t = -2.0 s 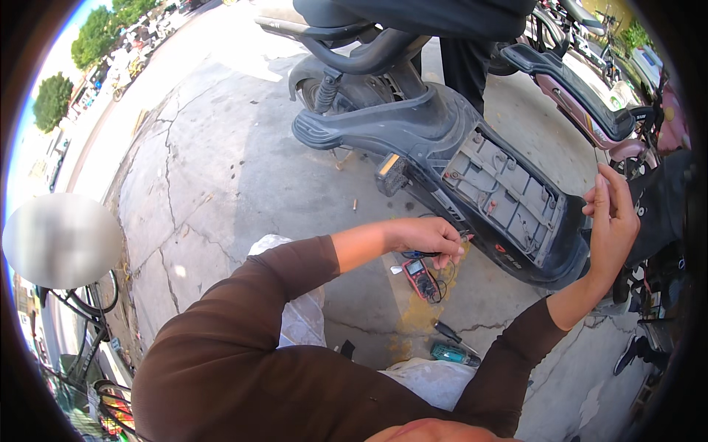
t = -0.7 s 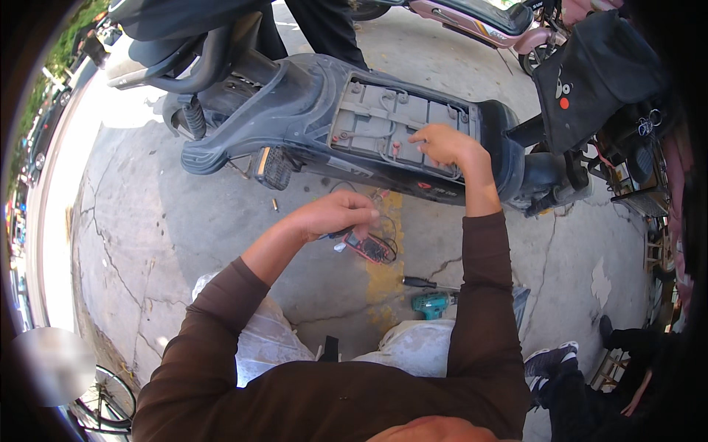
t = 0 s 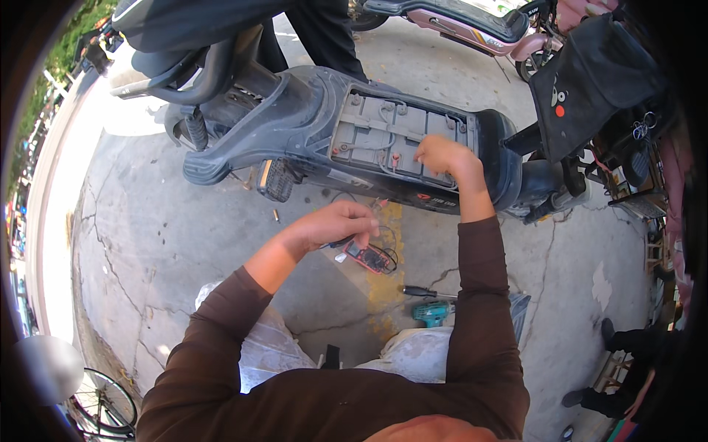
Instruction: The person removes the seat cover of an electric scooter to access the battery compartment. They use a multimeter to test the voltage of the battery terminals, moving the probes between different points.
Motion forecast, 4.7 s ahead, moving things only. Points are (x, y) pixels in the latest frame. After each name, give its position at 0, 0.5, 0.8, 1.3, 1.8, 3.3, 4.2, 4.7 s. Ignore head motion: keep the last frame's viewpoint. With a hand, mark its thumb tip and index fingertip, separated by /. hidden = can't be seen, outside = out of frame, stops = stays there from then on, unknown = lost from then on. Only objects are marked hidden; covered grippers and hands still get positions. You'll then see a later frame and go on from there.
red digital multimeter: (371, 257) (371, 257) (371, 257) (371, 257) (371, 257) hidden (352, 193) (344, 198)
multimeter test leads with probes: (341, 242) (338, 243) (337, 243) (336, 246) (326, 248) (345, 221) (368, 249) (362, 254)
left hand: (374, 224)/(375, 236) (373, 224)/(373, 236) (373, 225)/(372, 236) (371, 230)/(371, 239) (368, 230)/(365, 243) (331, 237)/(348, 226) (329, 182)/(363, 191) (307, 178)/(363, 189)
right hand: (426, 159)/(419, 159) (425, 158)/(421, 159) (422, 153)/(422, 146) (429, 140)/(432, 134) (432, 132)/(435, 125) (355, 266)/(347, 235) (355, 187)/(360, 152) (364, 173)/(372, 154)

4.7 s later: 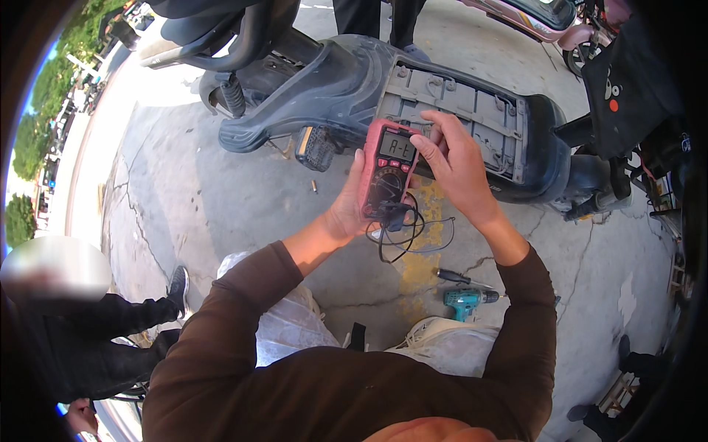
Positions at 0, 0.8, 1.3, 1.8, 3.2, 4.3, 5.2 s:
red digital multimeter: (388, 171) (381, 162) (388, 184) (399, 189) (374, 245) (394, 314) (374, 374)
multimeter test leads with probes: (403, 232) (379, 231) (390, 239) (420, 250) (368, 289) (382, 240) (333, 376)
left hand: (351, 148)/(409, 164) (339, 141)/(396, 151) (347, 155)/(408, 175) (368, 195)/(413, 187) (361, 282)/(383, 259) (374, 329)/(391, 293) (378, 414)/(377, 387)
right hand: (413, 147)/(421, 127) (385, 190)/(382, 170) (400, 176)/(394, 135) (400, 169)/(395, 139) (433, 334)/(428, 345) (440, 322)/(431, 333) (457, 379)/(452, 377)

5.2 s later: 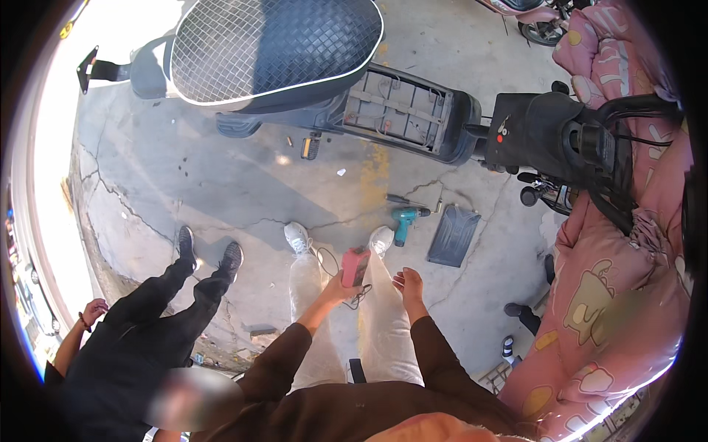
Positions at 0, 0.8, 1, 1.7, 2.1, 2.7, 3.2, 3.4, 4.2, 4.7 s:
red digital multimeter: (354, 269) (371, 351) (374, 375) (507, 397) (576, 385) (619, 325) (683, 263) hidden (678, 290) hidden
multimeter test leads with probes: (334, 273) (347, 376) (343, 396) (484, 416) (554, 405) (605, 342) (647, 275) (651, 268) (663, 294) (663, 298)
left hand: (362, 289)/(358, 275) (361, 377)/(366, 349) (356, 401)/(365, 372) (498, 413)/(499, 396) (567, 401)/(568, 384) (618, 338)/(611, 327) (679, 275)/(676, 263) unknown
right hand: (402, 269)/(400, 267) (429, 370)/(424, 370) (405, 395)/(400, 398) (466, 375)/(463, 372) (522, 370)/(518, 366) (613, 318)/(612, 315) (620, 284)/(622, 280) (610, 280)/(609, 274) (653, 287)/(653, 284) (654, 297)/(656, 296)

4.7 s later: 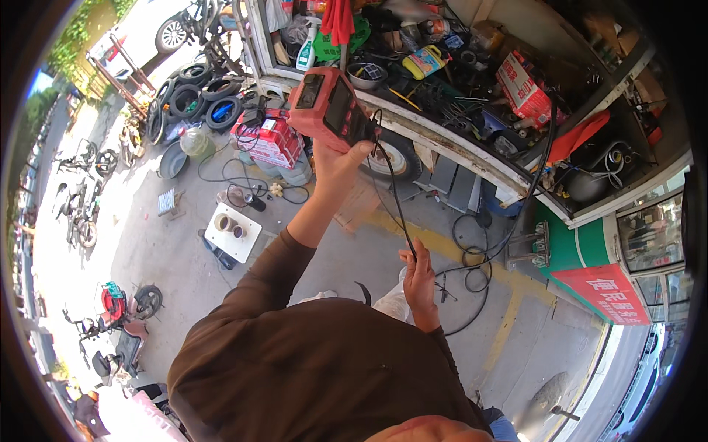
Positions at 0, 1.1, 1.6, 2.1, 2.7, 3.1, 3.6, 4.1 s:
red digital multimeter: (330, 110) (215, 256) (226, 217) (205, 301) (215, 309) (217, 349) (214, 404) (217, 412)
multimeter test leads with probes: (407, 234) (312, 193) (363, 262) (299, 271) (315, 281) (327, 288) (313, 281) (301, 269)
left hand: (371, 145)/(352, 110) (276, 256)/(229, 228) (313, 273)/(227, 195) (215, 292)/(207, 273) (240, 298)/(213, 298) (239, 342)/(213, 321) (254, 408)/(200, 349) (258, 418)/(198, 362)
right hand: (407, 257)/(412, 239) (331, 206)/(321, 206) (293, 238)/(277, 238) (310, 252)/(286, 240) (327, 268)/(315, 262) (339, 269)/(331, 271) (320, 250)/(323, 252) (307, 224)/(301, 229)

